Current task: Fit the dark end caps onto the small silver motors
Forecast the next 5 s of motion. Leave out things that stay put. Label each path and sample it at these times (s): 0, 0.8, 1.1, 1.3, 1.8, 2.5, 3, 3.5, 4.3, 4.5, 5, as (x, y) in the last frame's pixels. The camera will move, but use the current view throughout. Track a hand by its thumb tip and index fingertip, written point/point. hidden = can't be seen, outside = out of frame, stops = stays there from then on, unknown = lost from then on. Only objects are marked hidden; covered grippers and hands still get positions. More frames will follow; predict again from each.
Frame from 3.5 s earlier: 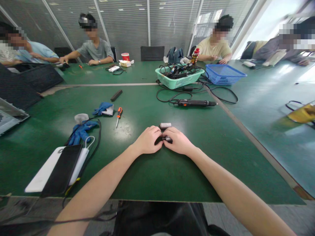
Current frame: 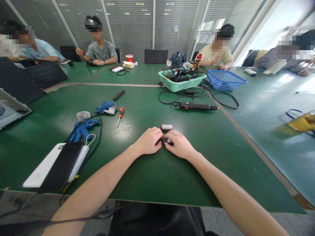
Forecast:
small silver motor with dark end: (168, 140) (168, 141) (168, 141) (168, 141) (166, 142) (167, 140) (172, 139) (202, 130) (210, 130) stops
right hand: (167, 142)/(164, 142) (165, 142)/(164, 142) (165, 142)/(164, 142) (165, 142)/(164, 143) (164, 143)/(162, 143) (166, 142)/(164, 143) (170, 140)/(169, 140) (198, 132)/(198, 131) (206, 132)/(205, 131) stops

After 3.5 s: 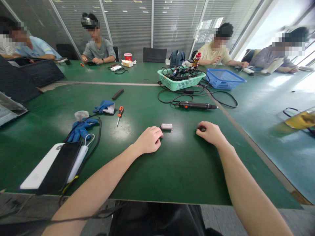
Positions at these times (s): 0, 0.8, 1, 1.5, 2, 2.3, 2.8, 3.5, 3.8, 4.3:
small silver motor with dark end: (202, 128) (210, 128) (210, 128) (210, 128) (209, 128) (209, 129) (170, 138) stops
right hand: (198, 131)/(198, 129) (206, 131)/(205, 129) (205, 130)/(205, 129) (205, 130)/(205, 129) (205, 131)/(205, 130) (204, 131)/(204, 130) (170, 140)/(169, 140) (168, 142)/(165, 141) (170, 142)/(168, 139) (167, 143)/(167, 140)

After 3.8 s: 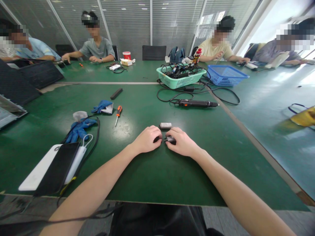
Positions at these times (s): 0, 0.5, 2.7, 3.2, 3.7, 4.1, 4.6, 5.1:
right hand: (169, 142)/(167, 139) (165, 143)/(165, 140) (165, 143)/(165, 137) (165, 144)/(164, 138) (166, 143)/(165, 137) (171, 144)/(167, 137) (169, 140)/(165, 136) (168, 138)/(164, 133)

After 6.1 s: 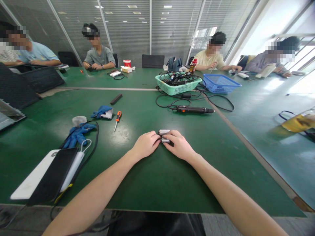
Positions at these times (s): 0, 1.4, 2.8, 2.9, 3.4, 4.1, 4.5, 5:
small silver motor with dark end: (164, 132) (164, 132) (167, 141) (167, 141) (167, 142) stops
left hand: (159, 141)/(160, 140) (161, 143)/(164, 139) (158, 142)/(162, 134) (158, 142)/(162, 134) (156, 143)/(158, 141) (157, 144)/(161, 140) (156, 146)/(159, 144) (158, 148)/(160, 145)
right hand: (166, 143)/(162, 138) (168, 132)/(166, 130) (169, 145)/(166, 139) (169, 146)/(166, 139) (169, 147)/(167, 140) (170, 149)/(167, 143) (169, 149)/(165, 142) (167, 150)/(164, 143)

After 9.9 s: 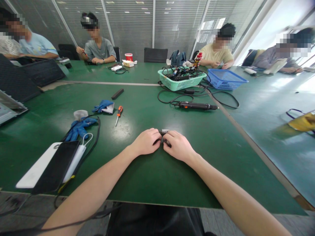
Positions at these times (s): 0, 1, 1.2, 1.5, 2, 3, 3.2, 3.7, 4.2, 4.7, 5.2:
small silver motor with dark end: (167, 142) (166, 143) (165, 143) (166, 143) (168, 141) (211, 126) stops
right hand: (166, 143)/(165, 143) (164, 142)/(163, 143) (164, 142)/(163, 143) (165, 143)/(163, 143) (167, 142)/(165, 142) (206, 128)/(207, 129) (205, 128)/(207, 129) (204, 128)/(206, 130) (204, 128)/(207, 130) stops

